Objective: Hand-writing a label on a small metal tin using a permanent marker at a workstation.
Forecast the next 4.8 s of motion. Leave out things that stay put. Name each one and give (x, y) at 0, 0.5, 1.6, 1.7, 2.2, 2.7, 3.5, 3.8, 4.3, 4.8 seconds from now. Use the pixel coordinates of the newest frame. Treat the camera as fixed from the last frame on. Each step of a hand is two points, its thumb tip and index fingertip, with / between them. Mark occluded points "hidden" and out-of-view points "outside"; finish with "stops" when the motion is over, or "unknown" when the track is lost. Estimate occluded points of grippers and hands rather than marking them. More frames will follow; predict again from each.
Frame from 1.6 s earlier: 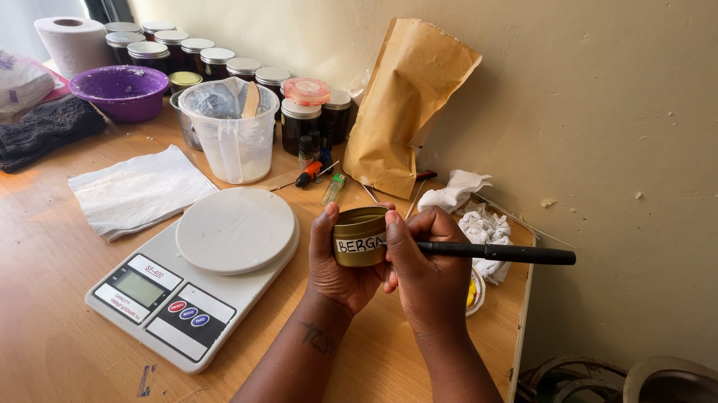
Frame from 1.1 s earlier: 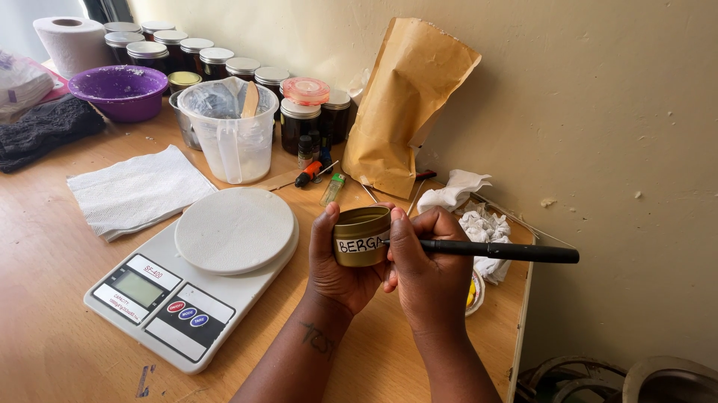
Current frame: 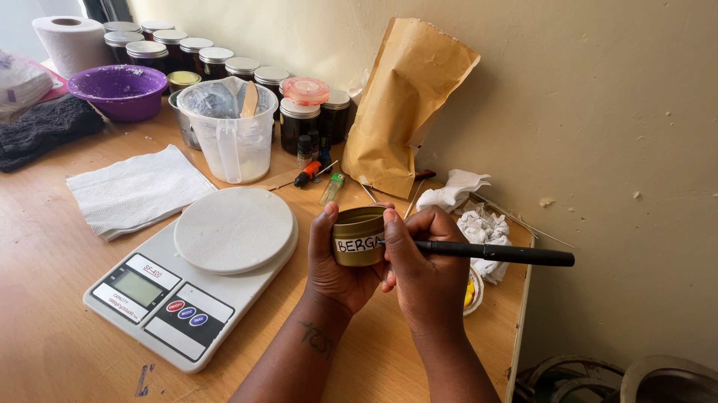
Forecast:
black permanent marker: (477, 251) (477, 251) (482, 248) (490, 260) (490, 253) (489, 250) (480, 250) (480, 254) (472, 251) (474, 259)
left hand: (332, 209)/(392, 207) (332, 209)/(390, 208) (326, 202)/(400, 212) (326, 202)/(398, 215) (321, 198)/(394, 210) (337, 195)/(398, 207) (335, 199)/(389, 206) stops
right hand: (392, 214)/(397, 240) (392, 214)/(396, 240) (406, 211)/(414, 237) (410, 210)/(412, 236) (419, 207)/(420, 232) (417, 208)/(418, 233) (400, 210)/(405, 234) (401, 212)/(402, 233) (388, 214)/(400, 232) (391, 211)/(400, 239)

